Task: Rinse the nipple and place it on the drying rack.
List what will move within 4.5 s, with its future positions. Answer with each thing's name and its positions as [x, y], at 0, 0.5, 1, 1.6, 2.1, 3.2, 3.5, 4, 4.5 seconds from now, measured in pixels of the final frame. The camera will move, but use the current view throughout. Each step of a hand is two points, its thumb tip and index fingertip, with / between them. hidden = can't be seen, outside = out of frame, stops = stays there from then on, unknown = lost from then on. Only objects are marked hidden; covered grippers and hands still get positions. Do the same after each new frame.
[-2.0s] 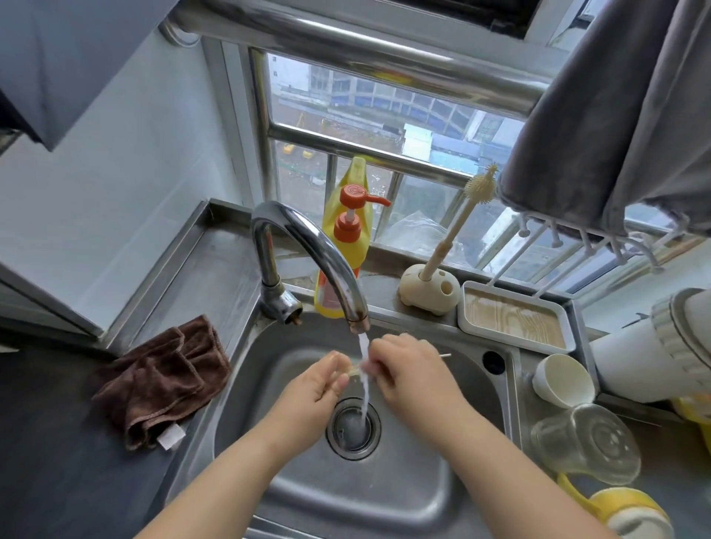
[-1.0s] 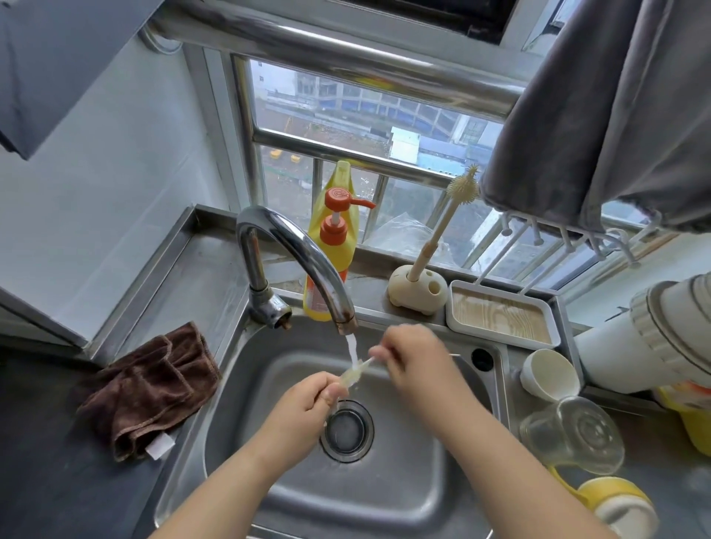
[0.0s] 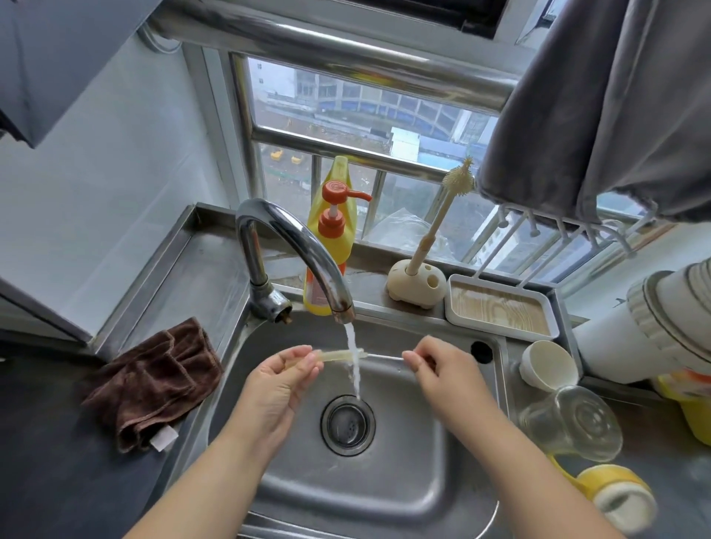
translucent yellowish straw: [337, 356] [369, 362] [377, 404] [451, 337] [461, 307] stops
thin white straw brush: [398, 359] [430, 376] [446, 394] [512, 398] [524, 376] outside outside [419, 422] [398, 385]
yellow silicone bottle nipple: hidden hidden [582, 508] hidden hidden outside [603, 522] [357, 412] [345, 383]
left hand: [314, 360]/[312, 348] [365, 368]/[347, 348] [371, 365]/[364, 386] [454, 358]/[449, 355] [462, 316]/[456, 319] [569, 508]/[564, 518] [510, 473]/[520, 476] [334, 397]/[338, 404] [338, 389]/[348, 360]
right hand: [406, 349]/[415, 365] [440, 370]/[445, 386] [454, 390]/[462, 410] [526, 402]/[516, 406] [539, 378]/[527, 381] outside outside [432, 415]/[430, 429] [403, 369]/[399, 371]

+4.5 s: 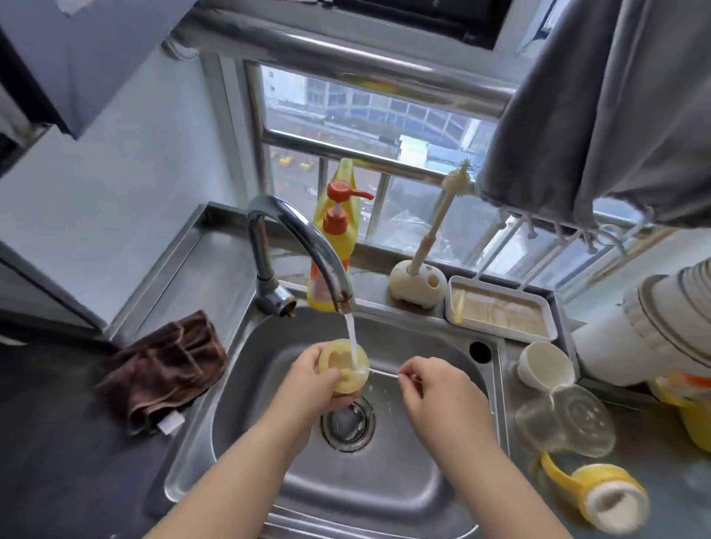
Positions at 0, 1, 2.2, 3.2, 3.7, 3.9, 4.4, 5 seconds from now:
thin white straw brush: [396, 376] [400, 367] [402, 354] [397, 365] [400, 360] [398, 366] [407, 361] [400, 365]
yellow silicone bottle nipple: [343, 367] [352, 349] [358, 346] [342, 355] [351, 366] [349, 368] [351, 368] [359, 359]
left hand: [338, 379]/[349, 352] [342, 367]/[358, 338] [350, 370]/[361, 337] [331, 372]/[348, 345] [341, 366]/[347, 358] [338, 369]/[348, 363] [343, 361]/[346, 361] [353, 356]/[360, 343]
right hand: [401, 360]/[397, 363] [385, 400]/[386, 385] [393, 363]/[389, 365] [381, 371]/[380, 376] [397, 365]/[396, 370] [392, 375]/[394, 382] [412, 361]/[406, 367] [397, 360]/[393, 367]

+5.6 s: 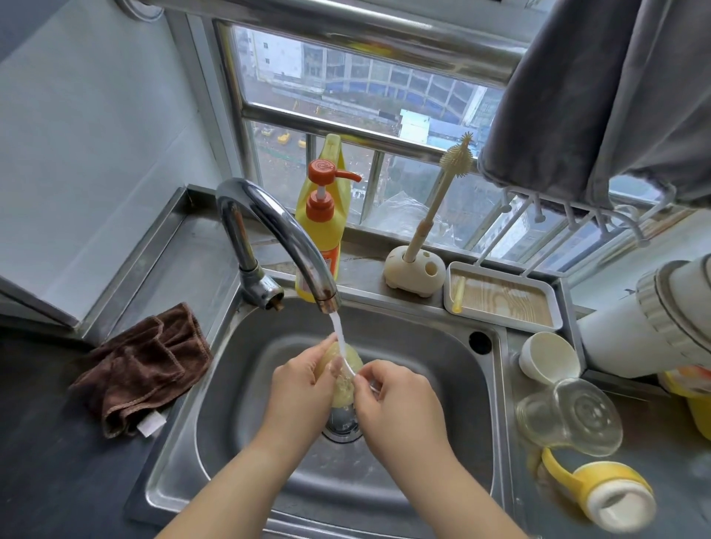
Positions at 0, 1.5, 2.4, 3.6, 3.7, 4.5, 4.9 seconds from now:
thin white straw brush: [362, 380] [391, 373] [390, 343] [391, 350] [389, 348] [387, 351] [389, 340]
yellow silicone bottle nipple: [341, 372] [327, 374] [342, 360] [337, 362] [333, 361] [334, 366] [328, 350]
left hand: [338, 356]/[345, 340] [321, 368]/[329, 352] [334, 347]/[337, 361] [359, 365]/[353, 365] [354, 364]/[347, 366] [352, 369]/[335, 372] [348, 351]/[324, 355]
right hand: [355, 369]/[352, 372] [369, 381]/[371, 378] [394, 346]/[379, 360] [359, 345]/[364, 352] [379, 341]/[381, 350] [370, 347]/[378, 363] [374, 337]/[383, 354]

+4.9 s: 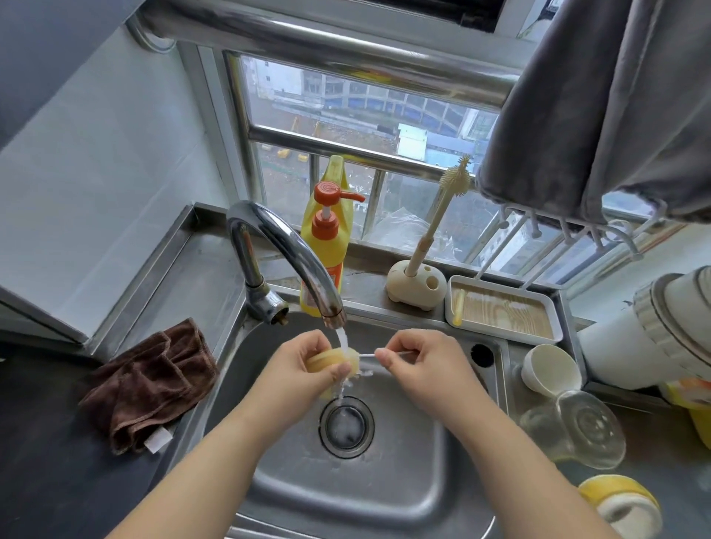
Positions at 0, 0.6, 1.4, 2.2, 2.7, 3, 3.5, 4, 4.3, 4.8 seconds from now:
left hand: [354, 365]/[330, 370] [373, 367]/[366, 358] [361, 364]/[342, 368] [354, 364]/[337, 372] [365, 370]/[345, 369] [374, 386]/[367, 379] [362, 375]/[352, 367] [359, 374]/[347, 361] [366, 375]/[357, 372] [363, 369]/[357, 361]
right hand: [378, 352]/[387, 368] [367, 345]/[373, 360] [378, 352]/[390, 370] [381, 353]/[393, 370] [370, 358]/[381, 376] [359, 362]/[370, 378] [384, 354]/[399, 373] [374, 351]/[386, 370] [369, 353]/[381, 369] [365, 350]/[377, 367]

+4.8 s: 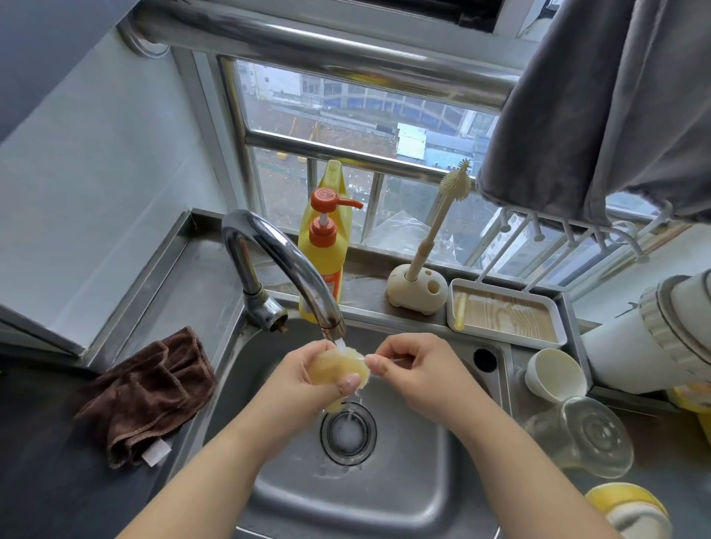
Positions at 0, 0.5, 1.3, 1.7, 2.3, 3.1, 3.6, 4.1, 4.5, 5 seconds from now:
thin white straw brush: [391, 359] [391, 359] [394, 358] [397, 355] [392, 360] [393, 357] [396, 353] [395, 355] [404, 358] [407, 372]
left hand: [364, 381]/[357, 371] [367, 383]/[364, 373] [365, 371]/[350, 371] [363, 364]/[358, 357] [360, 368]/[355, 369] [351, 365]/[350, 355] [357, 364]/[361, 352] [357, 377]/[357, 357] [342, 355]/[347, 345] [333, 365]/[350, 350]
right hand: [365, 359]/[378, 377] [368, 358]/[379, 376] [379, 354]/[394, 371] [379, 354]/[394, 372] [376, 359]/[389, 377] [375, 354]/[391, 374] [379, 351]/[396, 371] [379, 354]/[393, 374] [389, 356]/[404, 375] [408, 373]/[406, 388]

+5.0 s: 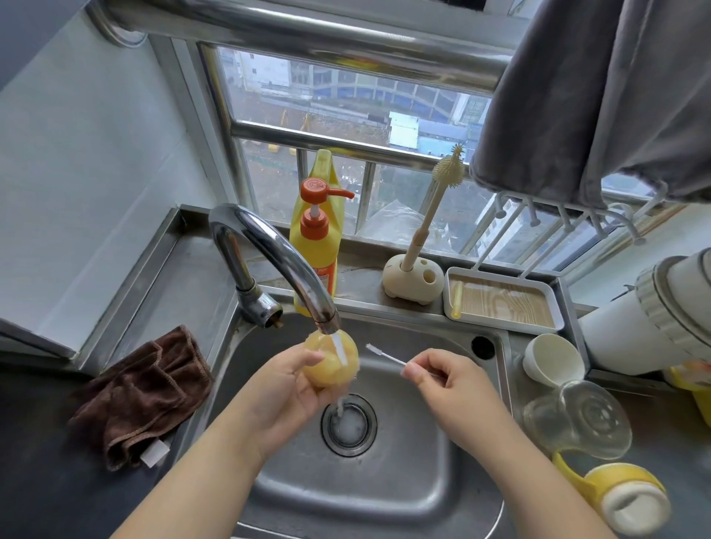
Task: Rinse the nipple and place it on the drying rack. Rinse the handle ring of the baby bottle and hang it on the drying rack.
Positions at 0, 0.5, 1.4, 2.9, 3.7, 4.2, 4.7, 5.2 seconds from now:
thin white straw brush: [404, 363] [415, 395] [505, 286] outside [604, 529] [581, 531] [584, 520] hidden
yellow silicone bottle nipple: [330, 359] [356, 404] [479, 293] [468, 298] stops
yellow and white handle ring: [628, 497] [628, 497] [628, 497] [698, 529] [576, 503] [509, 489] [438, 430] [322, 369]
white long-handled bottle brush: hidden hidden hidden outside outside outside [536, 479] [419, 404]
left hand: [329, 359]/[346, 343] [353, 380]/[365, 392] [446, 326]/[451, 321] [639, 509]/[612, 467] [524, 483]/[503, 475] [469, 469]/[452, 473] [429, 451]/[406, 419] [335, 378]/[340, 373]
right hand: [406, 364]/[404, 379] [415, 397]/[414, 405] [493, 285]/[490, 280] outside [616, 534]/[607, 530] outside [507, 462]/[496, 434] [360, 371]/[343, 332]

